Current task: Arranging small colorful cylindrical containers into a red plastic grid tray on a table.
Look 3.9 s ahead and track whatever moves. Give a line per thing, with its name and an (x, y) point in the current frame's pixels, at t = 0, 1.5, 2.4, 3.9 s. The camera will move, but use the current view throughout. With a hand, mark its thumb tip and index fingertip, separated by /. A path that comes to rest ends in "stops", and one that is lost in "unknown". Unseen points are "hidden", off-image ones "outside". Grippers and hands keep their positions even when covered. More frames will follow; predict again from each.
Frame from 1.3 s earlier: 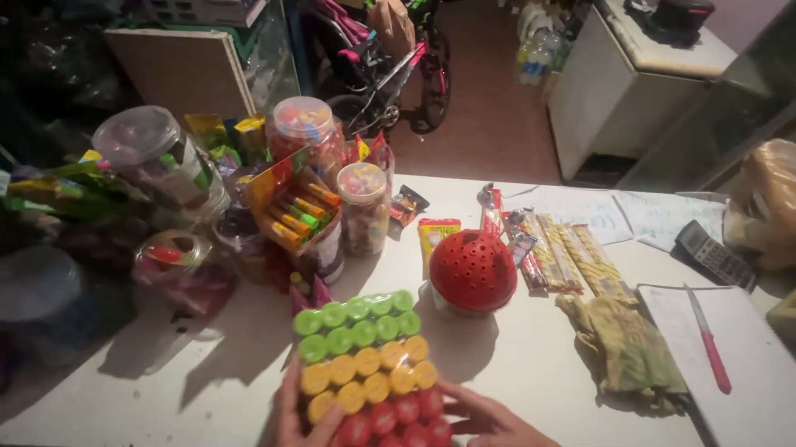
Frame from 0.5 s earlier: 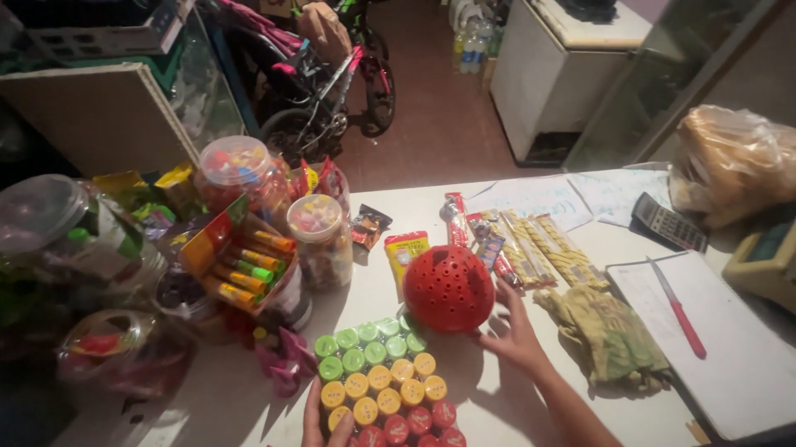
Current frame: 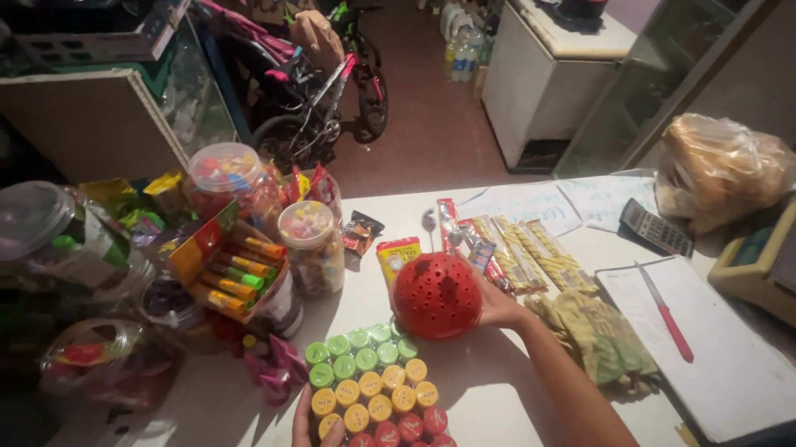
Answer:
red grid tray of colorful tubes: (377, 397) (412, 349) (410, 340) (419, 344)
red perforated dome lollipop holder: (438, 296) (543, 305) stops
clear plastic wrap: (377, 375) (415, 316) (422, 302) (454, 441)
yellow-capped candy tube: (393, 376) (434, 326) stops
yellow-capped candy tube: (403, 399) hidden hidden (429, 335)
left hand: (342, 420)/(312, 382) (432, 410)/(416, 364) (429, 400)/(413, 350) (415, 414)/(415, 353)
right hand: (455, 332)/(462, 248) (443, 389)/(434, 358) (430, 321)/(431, 284) outside

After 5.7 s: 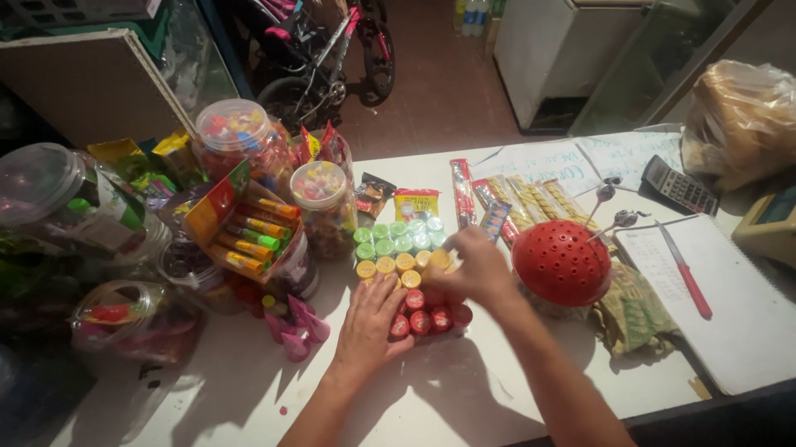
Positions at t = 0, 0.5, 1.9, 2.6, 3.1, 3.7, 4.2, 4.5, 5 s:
yellow-capped candy tube: (438, 263) (472, 247) (466, 250) stops
yellow-capped candy tube: (455, 284) (455, 284) (429, 273) (481, 268) (475, 273) stops
red-capped candy tube: hidden hidden hidden hidden hidden hidden hidden (414, 304) (492, 305)
left hand: (410, 339)/(405, 289) (409, 339)/(405, 291) (409, 341)/(405, 293) (409, 340)/(406, 292) (410, 341)/(404, 294) (408, 346)/(404, 294) (393, 349)/(405, 292) (406, 341)/(404, 291) (413, 338)/(406, 292)
right hand: (434, 269)/(445, 256) (467, 251)/(472, 243) (419, 270)/(438, 266) (480, 276)/(486, 274) (442, 307)/(440, 286) (412, 330)/(406, 312) (425, 325)/(407, 313) (421, 332)/(416, 316) (497, 304)/(493, 298)

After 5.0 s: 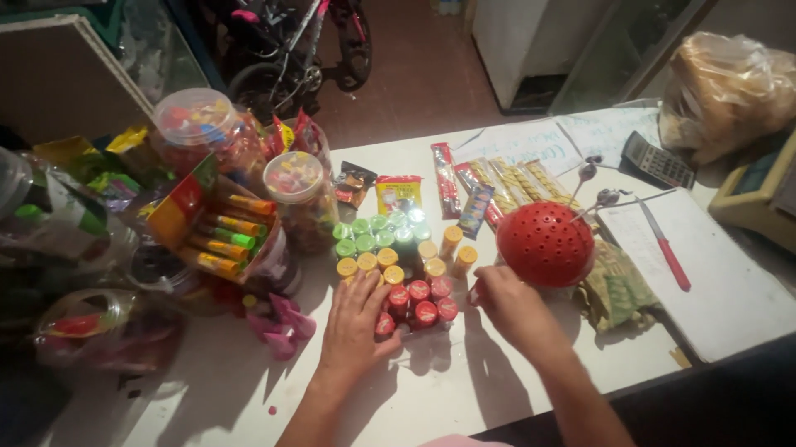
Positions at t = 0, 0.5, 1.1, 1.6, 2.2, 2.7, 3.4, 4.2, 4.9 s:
left hand: (399, 330)/(390, 284) (398, 330)/(389, 284) (398, 327)/(388, 283) (397, 327)/(387, 283) (394, 327)/(386, 285) (394, 329)/(385, 288) (394, 330)/(384, 288) (404, 248)/(394, 236) (395, 227)/(393, 218)
right hand: (482, 291)/(479, 285) (462, 288)/(464, 274) (422, 256)/(439, 258) (436, 254)/(436, 263) (416, 221)/(416, 231) (410, 252)/(420, 245) (422, 250)/(403, 226) (425, 255)/(422, 236) (422, 250)/(422, 234)

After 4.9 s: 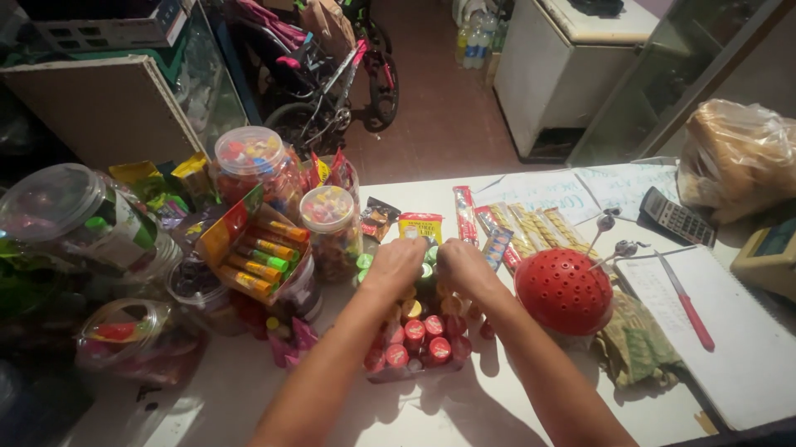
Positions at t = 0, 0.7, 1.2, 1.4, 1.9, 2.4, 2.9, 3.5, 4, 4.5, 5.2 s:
red grid tray of colorful tubes: (413, 314) (414, 325) (413, 324) (413, 325) (412, 326) (409, 331) stops
green-capped candy tube: hidden hidden hidden (426, 263) (429, 261) (455, 256) (452, 271) hidden hidden hidden hidden
left hand: (417, 262)/(416, 254) (393, 240)/(388, 229) (398, 270)/(396, 260) (398, 277)/(397, 257) (397, 277)/(397, 257) (395, 282)/(398, 261) (396, 280)/(397, 261) (396, 279)/(397, 249) stops
right hand: (442, 287)/(443, 271) (432, 276)/(436, 261) (415, 297)/(426, 272) (406, 294)/(426, 271) (417, 280)/(426, 259) (455, 271)/(449, 240) (462, 268)/(451, 256) (415, 275)/(408, 264) (417, 270)/(409, 262) (414, 260)/(411, 259) (440, 305)/(410, 270)

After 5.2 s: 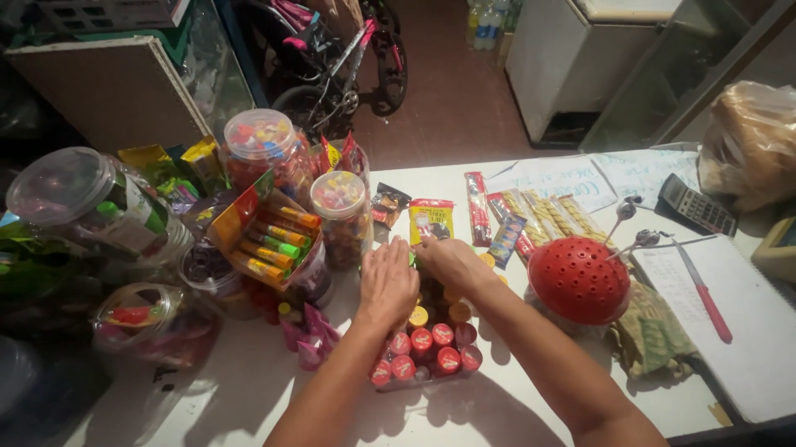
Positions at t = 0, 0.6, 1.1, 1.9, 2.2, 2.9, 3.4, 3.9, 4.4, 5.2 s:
green-capped candy tube: hidden (421, 258) (421, 256) (455, 227) (452, 241) (455, 248) stops
red-capped candy tube: hidden hidden hidden hidden hidden hidden (440, 333) (442, 335) (495, 282) (480, 289)
left hand: (412, 270)/(406, 243) (413, 271)/(406, 244) (413, 270)/(406, 243) (415, 273)/(406, 244) (415, 273)/(406, 244) (414, 271)/(419, 249) (423, 358)/(431, 327) (428, 346)/(430, 330) (422, 341)/(428, 331) (417, 339)/(421, 340)
right hand: (452, 295)/(422, 259) (432, 277)/(420, 257) (434, 279)/(416, 256) (460, 230)/(447, 212) (455, 248)/(445, 238) (447, 316)/(442, 293) (440, 338)/(453, 336) (435, 337)/(458, 333) (503, 290)/(507, 281) (479, 297)/(479, 283)

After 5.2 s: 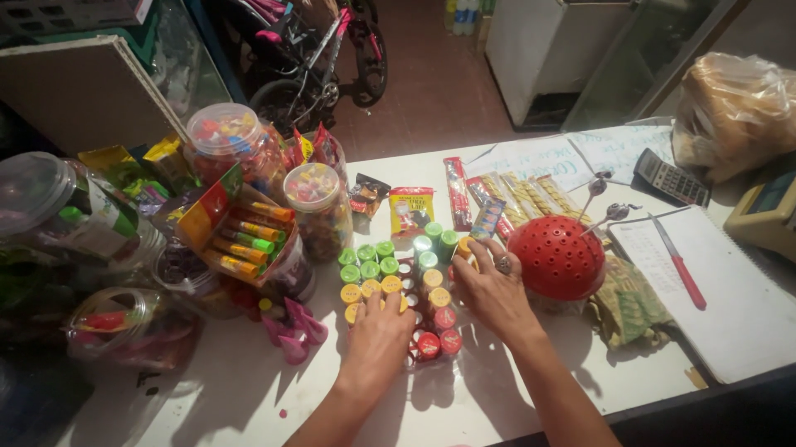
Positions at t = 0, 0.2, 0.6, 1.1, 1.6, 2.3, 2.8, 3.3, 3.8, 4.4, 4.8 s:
red grid tray of colorful tubes: (402, 307) (401, 307) (407, 310) (407, 309) (410, 307) (408, 315) (407, 315) (403, 314) (397, 312) (390, 318) (391, 319)
red-capped candy tube: hidden hidden (409, 325) (466, 295) (465, 295) (465, 302) stops
red-capped candy tube: (428, 345) (428, 345) (431, 345) hidden hidden (504, 306) (493, 309) (486, 312) stops
yellow-capped candy tube: hidden hidden hidden hidden hidden hidden (402, 310) (396, 313) (397, 307) (431, 247) (441, 261)
left hand: (397, 326)/(401, 327) (400, 324)/(403, 327) (421, 308)/(403, 301) (488, 295)/(471, 285) (473, 294)/(471, 286) (415, 311)/(420, 294) (395, 298)/(405, 280) (408, 370)/(381, 294) (399, 363)/(385, 300) (392, 368)/(371, 303) (394, 369)/(371, 303)
right hand: (456, 281)/(456, 267) (454, 296)/(451, 277) (428, 356)/(431, 321) (437, 348)/(434, 341) (442, 344)/(445, 341) (504, 321)/(510, 291) (491, 327)/(499, 293) (416, 329)/(414, 297) (391, 314)/(404, 313) (431, 257)/(431, 246) (434, 252)/(438, 257)

